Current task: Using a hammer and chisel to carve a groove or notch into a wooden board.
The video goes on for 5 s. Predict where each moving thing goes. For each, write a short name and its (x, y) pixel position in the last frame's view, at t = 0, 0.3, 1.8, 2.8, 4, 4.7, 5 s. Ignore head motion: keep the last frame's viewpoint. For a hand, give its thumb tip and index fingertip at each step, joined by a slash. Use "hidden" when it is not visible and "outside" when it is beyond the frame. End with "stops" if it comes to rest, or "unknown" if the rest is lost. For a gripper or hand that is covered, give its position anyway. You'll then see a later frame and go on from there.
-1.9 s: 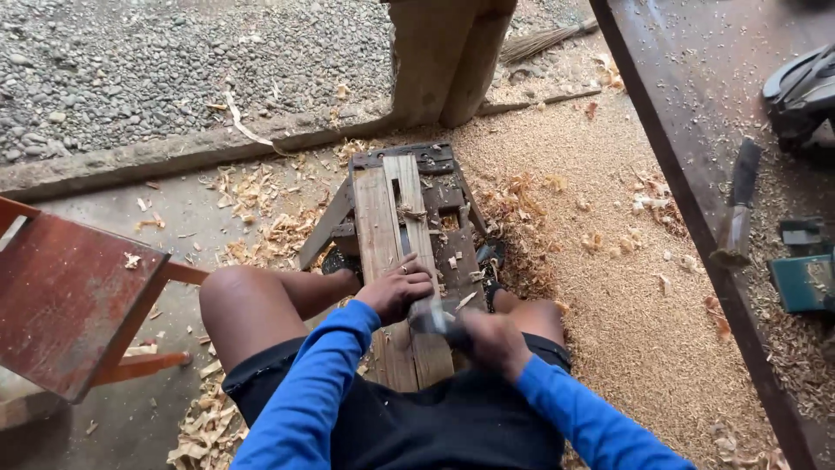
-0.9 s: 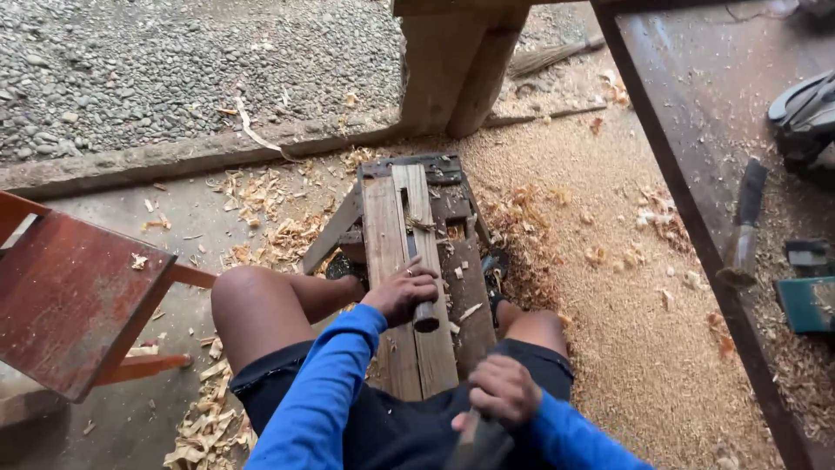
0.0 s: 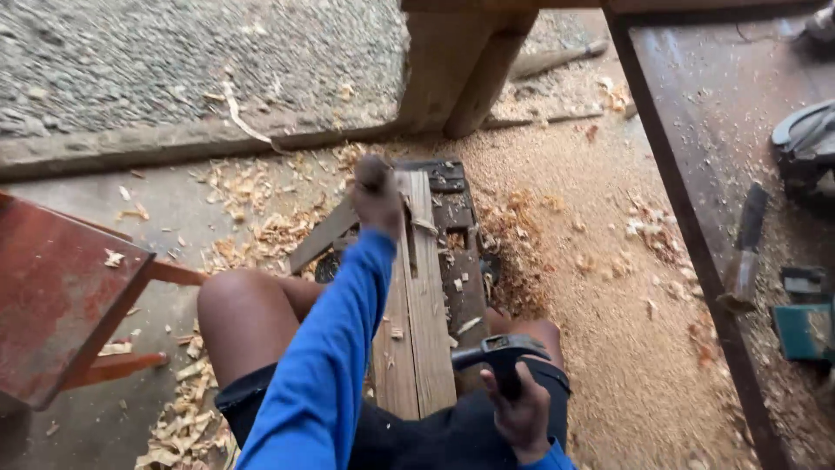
narrow chisel with wooden handle: (374, 185) (391, 124) (418, 283) (417, 277) (415, 273) (364, 182) (406, 268)
claw hammer: (505, 369) (526, 356) (489, 351) (482, 432) (473, 453) (471, 385) (479, 374)
left hand: (402, 177)/(393, 163) (428, 129)/(417, 120) (432, 324)/(436, 311) (434, 309)/(435, 298) (428, 305)/(432, 299) (413, 244)/(401, 232) (428, 322)/(422, 302)
right hand: (488, 375)/(504, 378) (503, 359)/(507, 359) (470, 361)/(476, 361) (464, 404)/(470, 380) (445, 354)/(461, 342) (455, 397)/(460, 388) (461, 381)/(466, 374)

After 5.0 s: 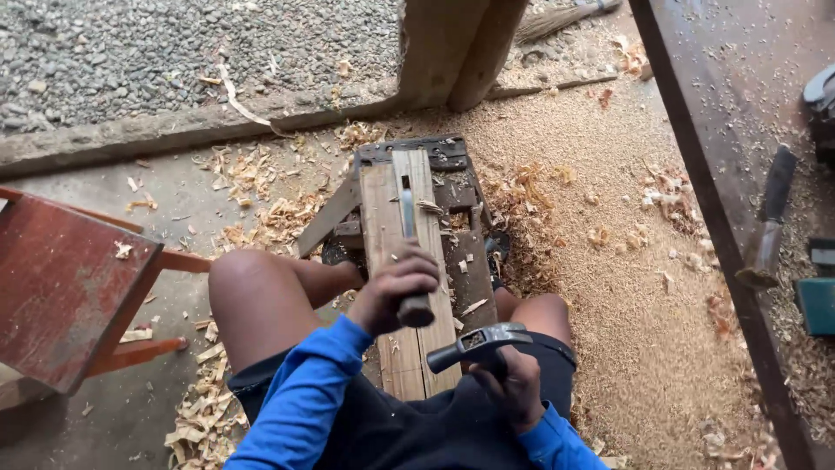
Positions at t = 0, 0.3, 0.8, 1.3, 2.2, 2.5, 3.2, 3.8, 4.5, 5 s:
narrow chisel with wooden handle: (411, 255) (426, 297) (429, 287) (426, 281) (428, 283) (427, 285) (424, 278) (424, 284) (423, 270) (421, 268)
claw hammer: (491, 359) (498, 360) (504, 427) (490, 447) (458, 365) (463, 345) (458, 337) (482, 452) (489, 416) (485, 381)
left hand: (435, 309)/(429, 288) (441, 337)/(447, 323) (445, 329)/(451, 316) (447, 321)/(447, 307) (448, 318)/(446, 305) (447, 326)/(448, 313) (437, 321)/(445, 311) (435, 316)/(440, 307) (434, 303)/(439, 295) (433, 295)/(437, 289)
right hand: (472, 367)/(477, 359) (479, 366)/(487, 357) (477, 425)/(488, 390) (476, 415)/(480, 402) (456, 380)/(469, 366) (463, 368)/(473, 353) (465, 375)/(471, 355) (465, 407)/(475, 388) (452, 348)/(468, 334) (453, 374)/(468, 359)

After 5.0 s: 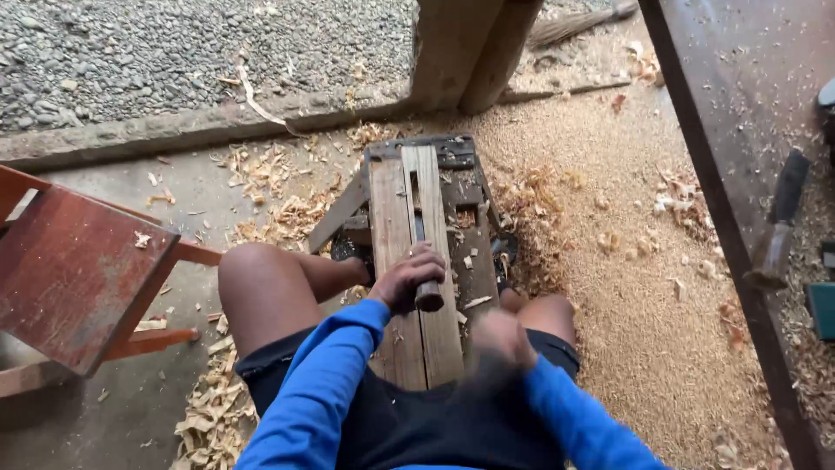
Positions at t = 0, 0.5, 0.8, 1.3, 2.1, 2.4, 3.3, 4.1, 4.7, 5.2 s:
narrow chisel with wooden handle: (423, 261) (424, 255) (424, 251) (424, 247) (363, 98) (360, 180) hidden (432, 268) (424, 273) (423, 263)
claw hammer: (485, 372) (443, 317) (457, 299) (458, 311) (507, 311) (510, 314) (529, 285) (517, 303) (501, 436) (461, 318)
left hand: (434, 288)/(438, 282) (439, 284)/(441, 276) (440, 285)/(441, 278) (437, 277)/(439, 267) (399, 95)/(391, 89) (402, 184)/(399, 177) unknown
right hand: (454, 365)/(469, 351) (443, 335)/(460, 318) (451, 339)/(459, 325) (451, 328)/(470, 316) (492, 317)/(502, 324) (496, 322)/(503, 328) (516, 286)/(509, 304) (504, 310)/(501, 319) (454, 350)/(459, 335) (455, 360)/(465, 343)

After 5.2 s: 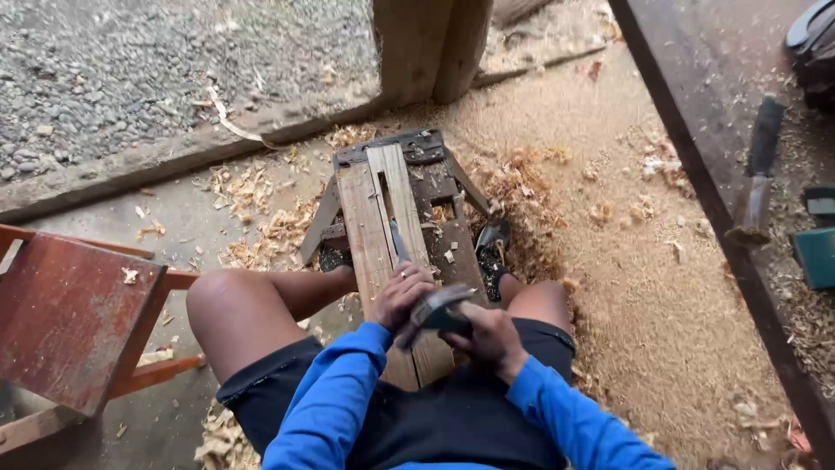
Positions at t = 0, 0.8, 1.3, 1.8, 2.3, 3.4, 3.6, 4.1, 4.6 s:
claw hammer: (450, 319) (489, 354) (450, 320) (467, 356) (489, 417) (479, 431) (441, 320) (470, 392) (512, 339)
left hand: (440, 301)/(433, 295) (439, 295)/(432, 293) (431, 298)/(431, 290) (439, 285)/(430, 287) (437, 282)/(431, 283) (429, 292)/(430, 284) (426, 288)/(430, 281) (424, 270)/(427, 265) unknown
right hand: (449, 360)/(458, 343) (469, 354)/(476, 342) (449, 336)/(459, 322) (445, 345)/(462, 329) (458, 378)/(469, 367) (440, 323)/(456, 307) (444, 332)/(461, 313) (455, 357)/(465, 339) (491, 351)/(497, 343)

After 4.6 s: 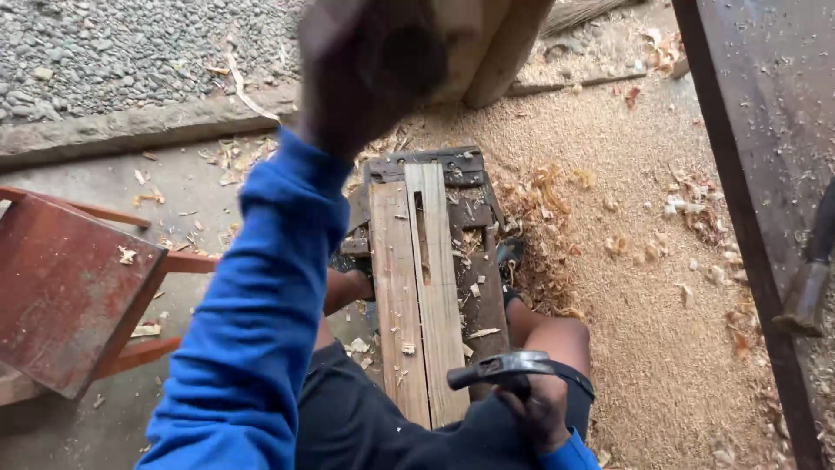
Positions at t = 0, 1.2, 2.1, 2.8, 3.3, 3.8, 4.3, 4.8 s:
narrow chisel with wooden handle: hidden (399, 139) (414, 153) (416, 162) (424, 214) (415, 165) (426, 172) (423, 180)
claw hammer: (517, 380) (506, 178) (438, 101) (483, 18) (450, 75) (435, 105) (456, 126) (453, 117)
right hand: (494, 389)/(500, 381) (493, 199)/(500, 205) (425, 94)/(449, 104) (424, 100)/(448, 108) (439, 87)/(459, 100) (431, 54)/(447, 64) (446, 122)/(468, 122) (443, 111)/(466, 114)

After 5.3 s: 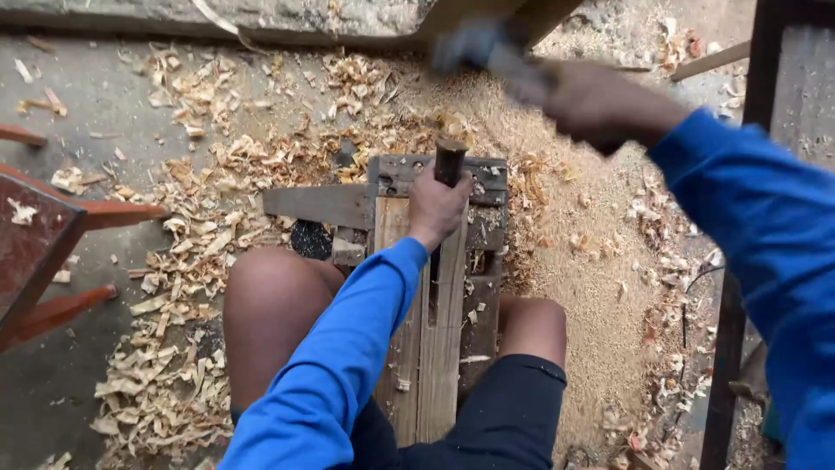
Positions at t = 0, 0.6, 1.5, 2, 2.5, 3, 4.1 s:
narrow chisel with wooden handle: (444, 191) (450, 185) (430, 212) (436, 209) (443, 210) (470, 312) (450, 215)
claw hammer: (524, 81) (594, 37) (485, 171) (504, 135) (561, 63) (549, 165) (509, 174)
left hand: (468, 173)/(457, 179) (474, 170)/(461, 176) (454, 188)/(442, 206) (461, 188)/(450, 193) (466, 189)/(455, 200) (497, 302)/(490, 274) (475, 190)/(461, 202)
right hand: (513, 88)/(527, 99) (549, 88)/(560, 86) (491, 190)/(496, 170) (519, 162)/(511, 133) (547, 117)/(546, 99) (535, 213)/(553, 196) (512, 199)/(511, 172)

